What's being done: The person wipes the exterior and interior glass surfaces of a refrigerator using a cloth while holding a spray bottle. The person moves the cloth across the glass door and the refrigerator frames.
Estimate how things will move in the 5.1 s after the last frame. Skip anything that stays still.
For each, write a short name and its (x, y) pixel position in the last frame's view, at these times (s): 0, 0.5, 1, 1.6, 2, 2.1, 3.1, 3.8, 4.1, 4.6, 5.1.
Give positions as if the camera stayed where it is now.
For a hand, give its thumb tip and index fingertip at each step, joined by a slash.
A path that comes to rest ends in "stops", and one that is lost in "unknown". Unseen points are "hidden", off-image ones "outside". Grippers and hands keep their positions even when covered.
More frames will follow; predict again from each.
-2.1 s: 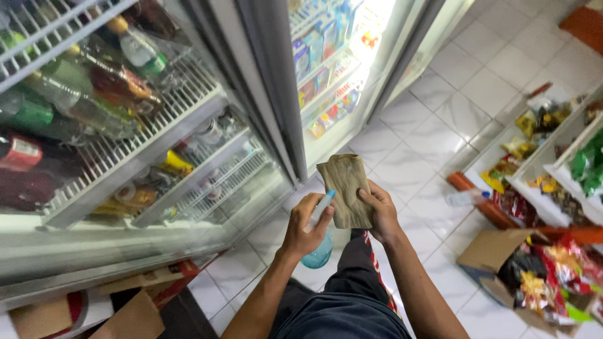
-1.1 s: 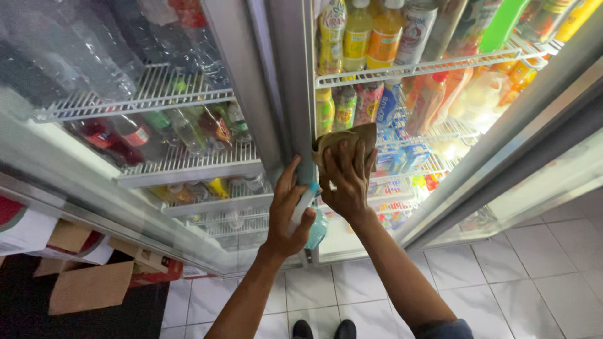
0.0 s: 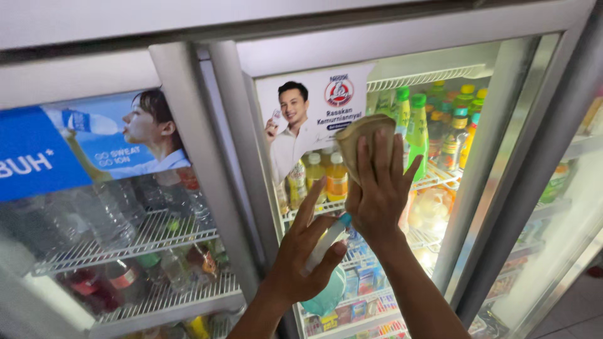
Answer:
olive-brown cleaning cloth: (367, 143) (365, 117) (516, 90) (466, 112) (384, 138) (379, 142) (522, 110) (411, 167) (331, 202) (304, 224) (323, 194)
turquoise spray bottle: (323, 273) (358, 237) (439, 224) (416, 232) (362, 245) (363, 248) (477, 236) (398, 276) (329, 326) outside (339, 311)
left hand: (346, 244)/(343, 222) (376, 210)/(372, 196) (468, 199)/(463, 186) (433, 206)/(429, 191) (375, 219)/(371, 202) (378, 229)/(375, 208) (493, 219)/(492, 201) (400, 251)/(390, 241) (323, 305)/(321, 283) (288, 323)/(292, 296) (342, 295)/(338, 266)
right hand: (357, 172)/(362, 138) (358, 151)/(355, 113) (493, 124)/(510, 84) (435, 141)/(455, 106) (364, 164)/(369, 132) (366, 174)/(365, 143) (518, 149)/(518, 113) (387, 192)/(391, 163) (314, 231)/(303, 205) (290, 250)/(272, 234) (318, 217)/(304, 190)

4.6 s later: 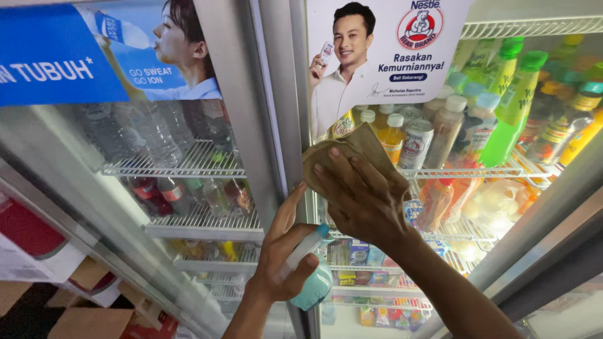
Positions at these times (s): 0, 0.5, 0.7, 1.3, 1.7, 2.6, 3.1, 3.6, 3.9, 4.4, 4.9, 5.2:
olive-brown cleaning cloth: (353, 168) (383, 141) (458, 140) outside outside (336, 164) (353, 185) (324, 185) (373, 193) (517, 198) (594, 242) outside
turquoise spray bottle: (308, 273) (367, 262) (418, 261) (516, 274) (523, 284) (326, 282) (307, 285) (324, 288) (364, 294) (460, 298) (496, 299) (510, 294)
left hand: (313, 256)/(323, 233) (375, 248)/(378, 220) (438, 253)/(433, 225) (549, 269)/(534, 247) (552, 273)/(539, 252) (321, 276)/(324, 247) (303, 265)/(311, 247) (325, 283)/(326, 253) (378, 289)/(375, 263) (486, 293)/(473, 269) (523, 292)/(511, 270) (538, 288)/(521, 265)
right hand: (331, 190)/(317, 169) (371, 164)/(364, 131) (438, 163)/(442, 131) outside outside (310, 191)/(306, 155) (342, 214)/(343, 181) (305, 209)/(298, 180) (357, 208)/(352, 186) (493, 211)/(507, 186) (567, 250)/outside (589, 197)/outside

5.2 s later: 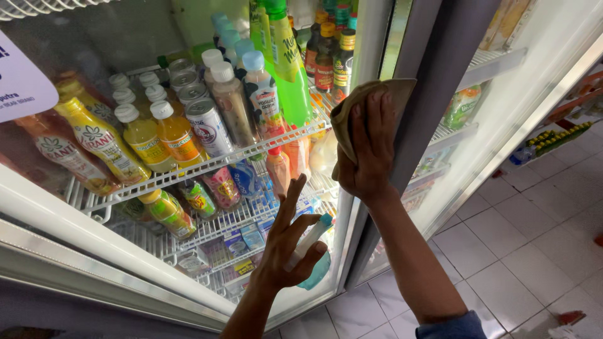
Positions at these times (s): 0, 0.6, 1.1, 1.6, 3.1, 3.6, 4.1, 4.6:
olive-brown cleaning cloth: (367, 115) (305, 166) (124, 230) (63, 264) (177, 244) (295, 195) (376, 182) (356, 176)
turquoise spray bottle: (312, 256) (248, 288) outside outside outside (272, 302) (315, 277) (294, 291)
left hand: (327, 243)/(321, 220) (249, 279)/(256, 249) outside/(112, 328) outside/(86, 333) outside/(178, 308) (282, 280)/(291, 258) (329, 258)/(328, 240) (297, 275)/(304, 251)
right hand: (346, 139)/(356, 108) (270, 193)/(288, 158) (100, 268)/(79, 237) (88, 292)/(49, 276) (166, 275)/(146, 257) (279, 218)/(279, 198) (366, 198)/(370, 174) (338, 198)/(346, 170)

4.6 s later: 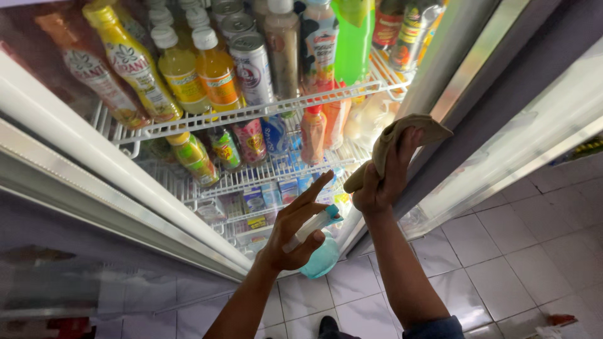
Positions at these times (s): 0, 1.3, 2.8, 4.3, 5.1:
olive-brown cleaning cloth: (400, 143) (169, 224) (341, 175) (337, 192) (196, 234)
turquoise spray bottle: (318, 247) (144, 309) (278, 269) (297, 275) (172, 314)
left hand: (326, 231)/(332, 210) (106, 302)/(140, 261) (289, 263)/(292, 239) (294, 265)/(302, 243) (144, 313)/(162, 279)
right hand: (375, 163)/(391, 135) (186, 235)/(167, 228) (327, 197)/(322, 176) (315, 214)/(319, 195) (204, 251)/(180, 246)

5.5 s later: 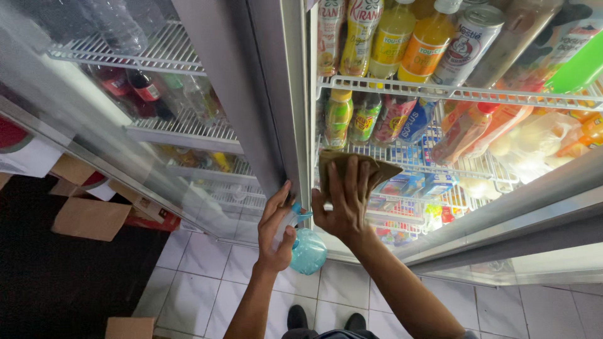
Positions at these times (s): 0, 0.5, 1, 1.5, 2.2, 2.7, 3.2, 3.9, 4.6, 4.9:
olive-brown cleaning cloth: (356, 171) (351, 186) (435, 207) (548, 236) (519, 234) (391, 200) (336, 197) (340, 189) (376, 209) (461, 226)
turquoise spray bottle: (303, 242) (322, 247) (393, 266) (442, 276) (439, 276) (354, 259) (312, 253) (308, 246) (356, 264) (402, 266)
left hand: (292, 226)/(302, 208) (326, 242)/(330, 223) (404, 259)/(406, 242) (457, 267)/(453, 249) (453, 269)/(453, 253) (355, 248)/(356, 232) (307, 242)/(313, 225) (305, 238)/(311, 220) (364, 257)/(368, 242) (417, 268)/(416, 251)
right hand: (319, 191)/(332, 167) (330, 195)/(323, 182) (413, 214)/(412, 204) (511, 236)/(538, 227) (479, 231)/(519, 223) (367, 209)/(370, 197) (335, 207)/(320, 197) (325, 198)/(315, 189) (372, 216)/(366, 210) (448, 232)/(448, 222)

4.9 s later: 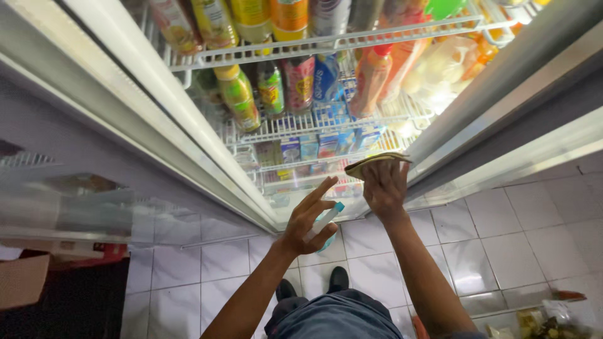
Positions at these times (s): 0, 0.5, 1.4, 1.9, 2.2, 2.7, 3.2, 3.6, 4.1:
olive-brown cleaning cloth: (377, 165) (426, 183) (300, 184) (266, 196) (256, 181) (276, 199) (380, 185) (428, 180) (425, 203)
turquoise spray bottle: (325, 227) (365, 228) (285, 244) (238, 255) (240, 252) (274, 249) (343, 246) (372, 242) (384, 236)
left hand: (337, 225)/(336, 207) (380, 221)/(375, 205) (284, 235)/(284, 217) (227, 247)/(231, 226) (228, 248)/(236, 224) (270, 240)/(270, 222) (351, 233)/(351, 217) (381, 222)/(380, 214) (397, 214)/(390, 211)
right hand: (368, 174)/(365, 166) (413, 198)/(425, 181) (294, 196)/(286, 186) (278, 209)/(265, 207) (251, 196)/(238, 189) (283, 204)/(269, 198) (371, 193)/(369, 184) (418, 195)/(422, 181) (419, 215)/(423, 202)

